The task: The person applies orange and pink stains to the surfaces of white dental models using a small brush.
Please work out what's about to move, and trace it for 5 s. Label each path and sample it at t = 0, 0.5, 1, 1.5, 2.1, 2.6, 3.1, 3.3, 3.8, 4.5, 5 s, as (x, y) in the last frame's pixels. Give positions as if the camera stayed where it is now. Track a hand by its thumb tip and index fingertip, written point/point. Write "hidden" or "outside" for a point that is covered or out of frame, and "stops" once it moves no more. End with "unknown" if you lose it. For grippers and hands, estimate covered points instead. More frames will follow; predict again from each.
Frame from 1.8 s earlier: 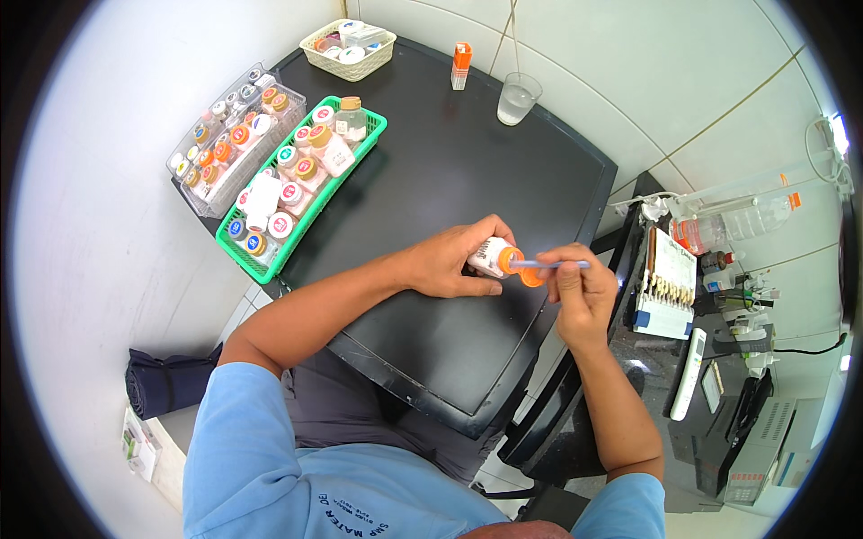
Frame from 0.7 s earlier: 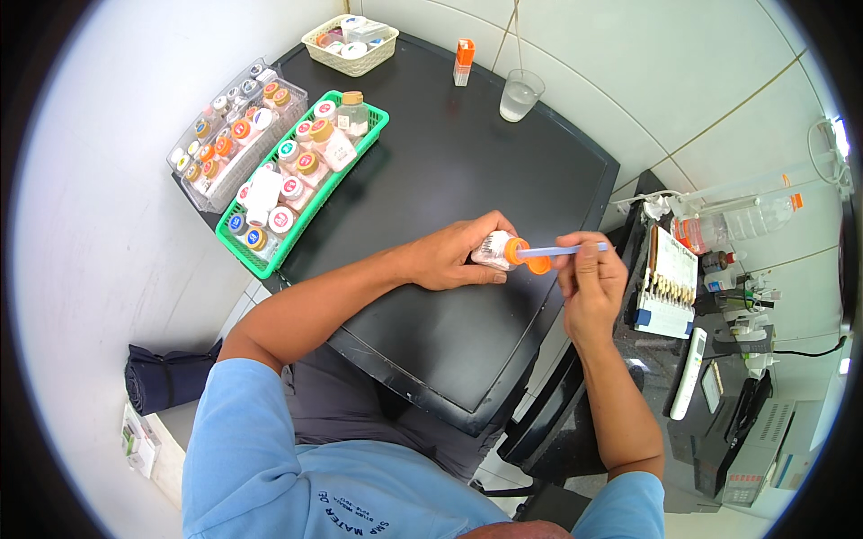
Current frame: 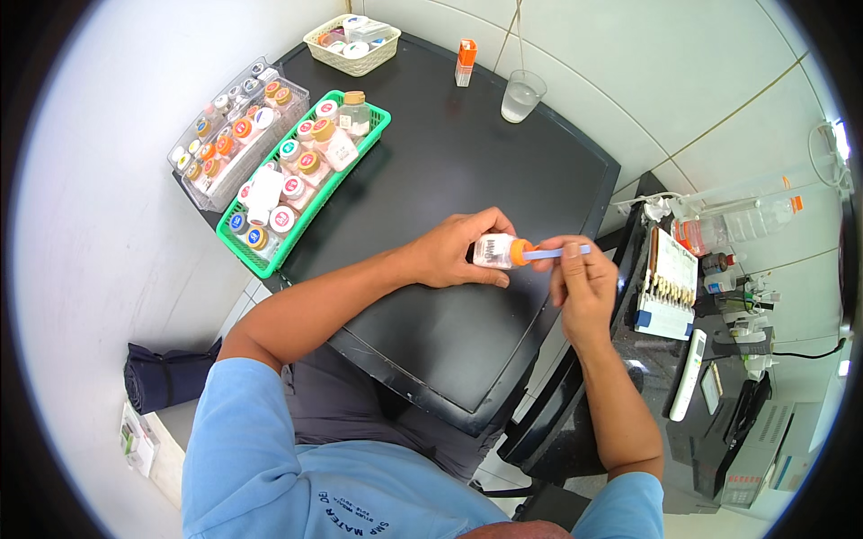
left hand: (506, 286)/(511, 242) (504, 293)/(510, 248) (506, 286)/(513, 249) (506, 293)/(515, 247) (506, 298)/(510, 244) (503, 305)/(511, 250) (503, 296)/(517, 250) (503, 287)/(517, 250) (505, 287)/(508, 250) (506, 300)/(506, 256) (505, 305)/(510, 251)
right hand: (579, 240)/(551, 243) (573, 244)/(546, 247) (576, 245)/(550, 248) (571, 248)/(546, 250) (567, 250)/(542, 252) (567, 253)/(541, 254) (564, 254)/(539, 257) (568, 250)/(543, 254) (573, 249)/(547, 249) (568, 252)/(542, 253) (565, 254)/(540, 258)

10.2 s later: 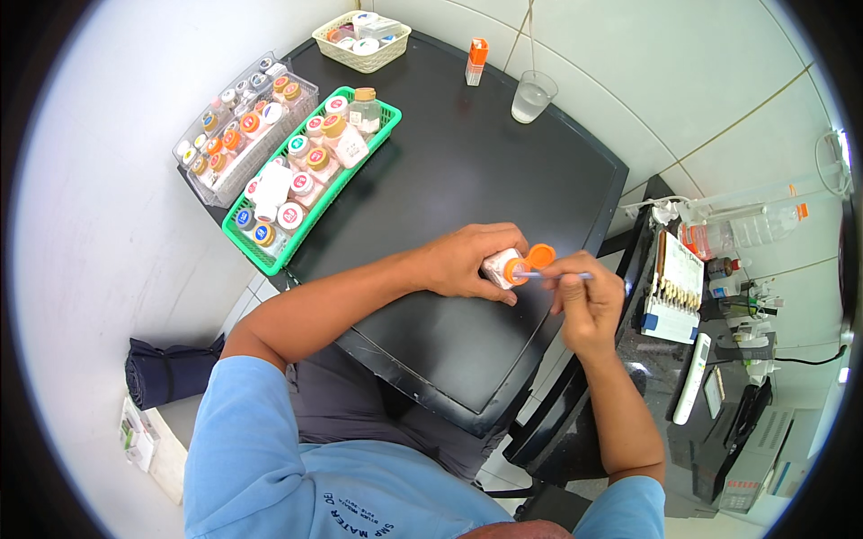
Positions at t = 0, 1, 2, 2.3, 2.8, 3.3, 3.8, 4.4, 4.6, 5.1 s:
small light blue brush: (552, 275) (562, 262) (557, 272) (559, 265) (559, 267) (567, 269) (546, 283) (531, 283) (529, 281) (524, 267)
left hand: (513, 305)/(523, 258) (511, 287)/(532, 250) (514, 299)/(522, 253) (514, 297)/(527, 251) (511, 281)/(531, 244) (514, 285)/(531, 249) (513, 287)/(521, 251) (505, 286)/(510, 253) (506, 283)/(510, 250) (509, 278)/(509, 243)
right hand: (566, 266)/(547, 268) (571, 260)/(554, 261) (567, 265)/(549, 265) (564, 264)/(546, 264) (572, 262)/(553, 261) (573, 265)/(554, 262) (541, 286)/(533, 270) (523, 292)/(516, 274) (520, 287)/(516, 270) (509, 272)/(512, 264)

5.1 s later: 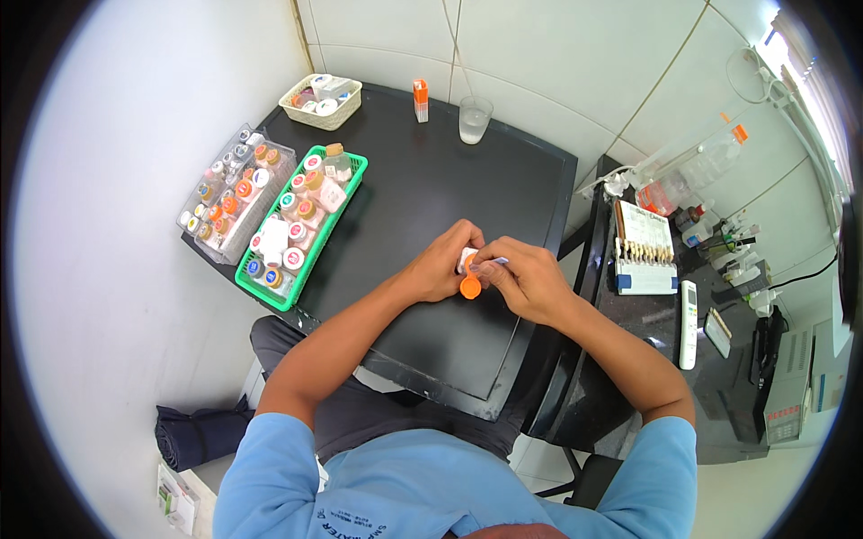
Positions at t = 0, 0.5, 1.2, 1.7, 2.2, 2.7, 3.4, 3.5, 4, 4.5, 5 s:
small light blue brush: (492, 261) (502, 268) (505, 270) (506, 272) (516, 268) (510, 267) (523, 247) (523, 247) (524, 244) (512, 257) (514, 265)
left hand: (486, 278)/(478, 247) (490, 287)/(480, 252) (490, 291)/(479, 258) (488, 288)/(482, 251) (476, 274)/(494, 241) (486, 286)/(489, 254) (494, 295)/(482, 253) (493, 296)/(479, 252) (491, 297)/(473, 252) (492, 294)/(473, 252) (485, 287)/(483, 246)
right hand: (480, 269)/(482, 262) (492, 272)/(495, 264) (493, 275)/(493, 267) (490, 278)/(492, 266) (495, 273)/(493, 258) (495, 269)/(495, 262) (521, 235)/(510, 251) (527, 231)/(512, 248) (540, 222)/(522, 237) (501, 257)/(500, 248) (494, 273)/(495, 258)

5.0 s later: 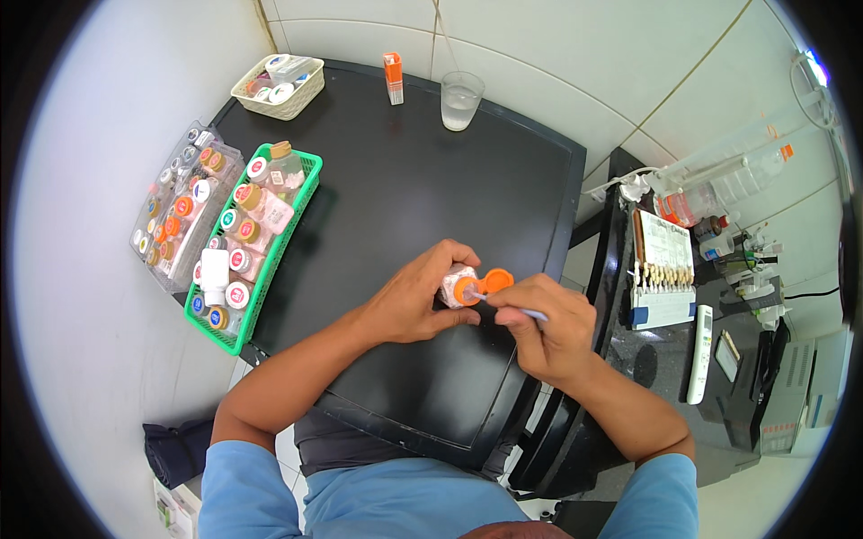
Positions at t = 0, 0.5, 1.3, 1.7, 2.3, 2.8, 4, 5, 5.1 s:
small light blue brush: (510, 306) (499, 302) (491, 308) (499, 305) (496, 315) (497, 310) (503, 310) (502, 303) (497, 305)
right hand: (483, 314)/(486, 296) (482, 313)/(484, 297) (474, 317)/(477, 302) (478, 319)/(480, 297) (471, 331)/(481, 306) (475, 320)/(482, 302) stops

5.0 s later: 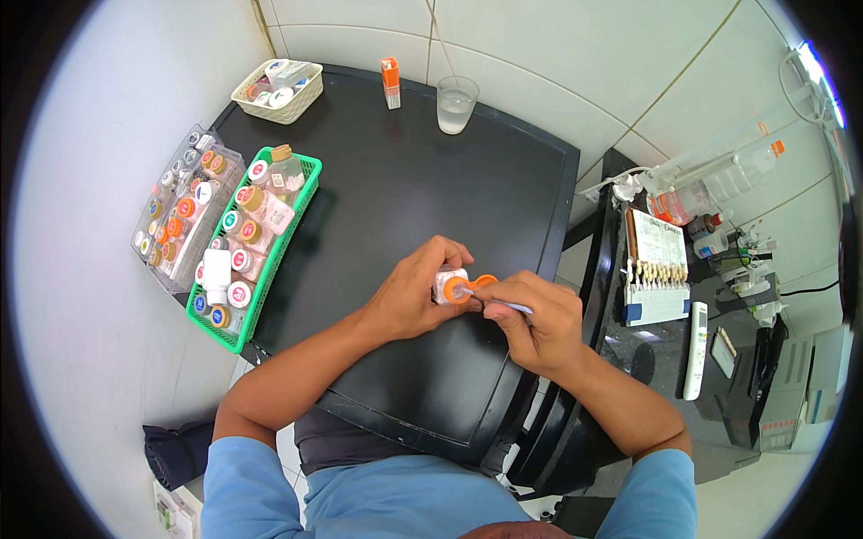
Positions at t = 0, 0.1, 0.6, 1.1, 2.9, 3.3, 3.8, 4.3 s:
small light blue brush: (496, 299) (491, 302) (507, 308) (504, 304) (504, 309) (491, 301) (487, 319) (504, 312)
left hand: (471, 302)/(456, 264) (472, 303)/(456, 266) (467, 298)/(472, 251) (472, 299)/(471, 256) (473, 307)/(473, 263) (473, 301)/(466, 266) (476, 305)/(453, 261) (466, 298)/(468, 256)
right hand: (474, 310)/(476, 292) (473, 310)/(474, 293) (477, 320)/(481, 295) (477, 313)/(480, 291) (476, 314)/(478, 292) (473, 316)/(476, 295) (465, 333)/(470, 307) (480, 326)/(482, 300)

